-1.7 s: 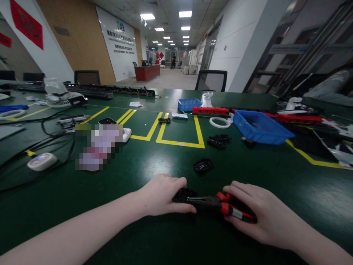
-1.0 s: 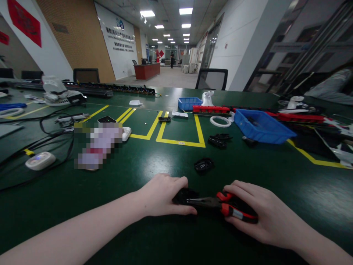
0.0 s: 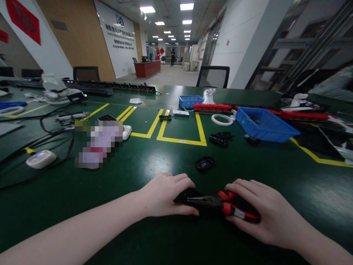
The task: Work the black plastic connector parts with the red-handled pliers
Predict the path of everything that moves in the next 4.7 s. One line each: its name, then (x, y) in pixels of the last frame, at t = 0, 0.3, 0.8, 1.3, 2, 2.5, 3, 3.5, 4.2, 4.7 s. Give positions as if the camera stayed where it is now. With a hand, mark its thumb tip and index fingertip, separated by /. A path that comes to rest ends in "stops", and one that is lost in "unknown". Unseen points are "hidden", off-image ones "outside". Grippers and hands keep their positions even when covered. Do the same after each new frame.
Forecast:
red-handled needle-nose pliers: (223, 202) (225, 200) (224, 199) (234, 197) (228, 202) (227, 200) (225, 201) (232, 199) (231, 198) (226, 200)
black plastic connector housing: (187, 197) (187, 199) (187, 200) (185, 195) (185, 198) (184, 196) (185, 198) (185, 197) (189, 204) (186, 198)
left hand: (198, 216)/(193, 190) (197, 211)/(207, 184) (197, 211)/(206, 186) (196, 213)/(201, 187) (194, 218)/(199, 196) (195, 213)/(194, 196) (193, 215)/(195, 196) (194, 199)/(193, 199) (196, 198)/(201, 202) (191, 217)/(197, 187)
right hand: (231, 210)/(223, 188) (229, 206)/(224, 188) (229, 206)/(223, 189) (245, 199)/(234, 177) (239, 204)/(230, 186) (238, 203)/(230, 184) (237, 202)/(229, 186) (243, 201)/(235, 184) (240, 202)/(232, 182) (232, 206)/(226, 188)

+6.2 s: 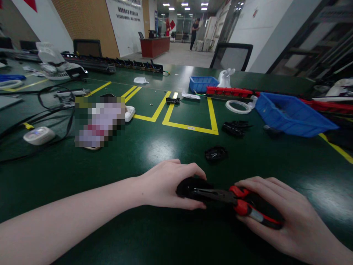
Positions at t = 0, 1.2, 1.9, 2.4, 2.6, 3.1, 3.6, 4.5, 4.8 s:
red-handled needle-nose pliers: (236, 199) (236, 201) (232, 202) (234, 201) (234, 198) (232, 197) (229, 197) (233, 197) (231, 193)

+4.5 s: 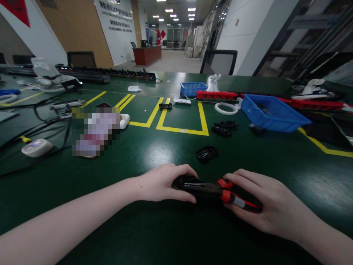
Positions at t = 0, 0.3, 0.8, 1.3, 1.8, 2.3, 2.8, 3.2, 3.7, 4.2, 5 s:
red-handled needle-nose pliers: (222, 191) (221, 188) (221, 191) (224, 190) (224, 185) (226, 183) (223, 184) (223, 184) (225, 186) stops
left hand: (197, 204)/(198, 182) (195, 200)/(198, 178) (196, 202)/(197, 181) (192, 197)/(196, 180) (194, 187)/(196, 182) (191, 176)/(198, 183) (192, 180)/(196, 186) (192, 180)/(196, 185) (193, 196)/(195, 178) (193, 197)/(194, 178) (192, 194)/(197, 174)

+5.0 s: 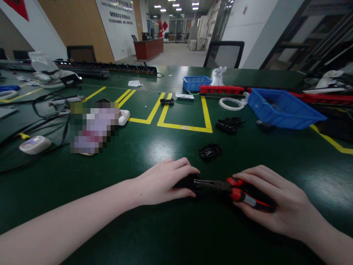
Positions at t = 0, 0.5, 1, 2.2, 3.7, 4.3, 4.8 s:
left hand: (194, 195)/(199, 174) (194, 193)/(202, 172) (192, 189)/(209, 179) (191, 189)/(204, 170) (194, 192)/(199, 173) stops

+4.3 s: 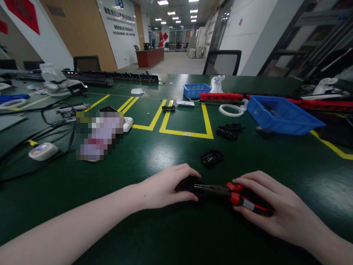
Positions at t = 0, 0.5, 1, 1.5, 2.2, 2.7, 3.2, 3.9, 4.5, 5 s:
left hand: (197, 199)/(201, 181) (197, 199)/(201, 181) (199, 199)/(204, 179) (198, 199)/(208, 175) (195, 201)/(200, 177) (196, 199)/(198, 180) (206, 199)/(210, 189) (198, 188)/(200, 194) (194, 193)/(193, 176) (196, 194)/(194, 177)
right hand: (238, 202)/(231, 183) (242, 200)/(237, 182) (238, 198)/(232, 180) (235, 197)/(231, 178) (244, 197)/(238, 176) (240, 199)/(236, 180) (241, 202)/(236, 180) (240, 202)/(234, 180) (236, 199)/(231, 183) (235, 200)/(231, 183)

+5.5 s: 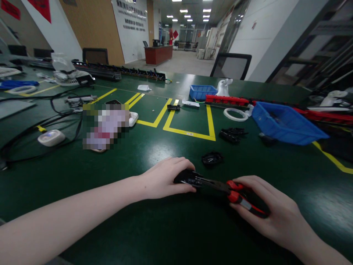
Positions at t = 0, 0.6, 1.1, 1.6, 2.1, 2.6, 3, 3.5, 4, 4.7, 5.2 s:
left hand: (195, 190)/(194, 174) (195, 191)/(195, 174) (195, 188)/(194, 173) (196, 189)/(194, 174) (196, 190)/(194, 174) (193, 191)/(200, 174) (192, 190)/(201, 172) (192, 191)/(197, 176) (192, 191)/(195, 177) (196, 197)/(196, 177) (198, 204)/(197, 180)
right hand: (234, 200)/(230, 182) (233, 199)/(230, 184) (232, 201)/(228, 183) (231, 201)/(226, 181) (231, 200)/(226, 181) (231, 198)/(226, 182) (228, 200)/(223, 183) (239, 202)/(232, 184) (241, 204)/(232, 184) (238, 204)/(231, 184) (238, 204)/(229, 185)

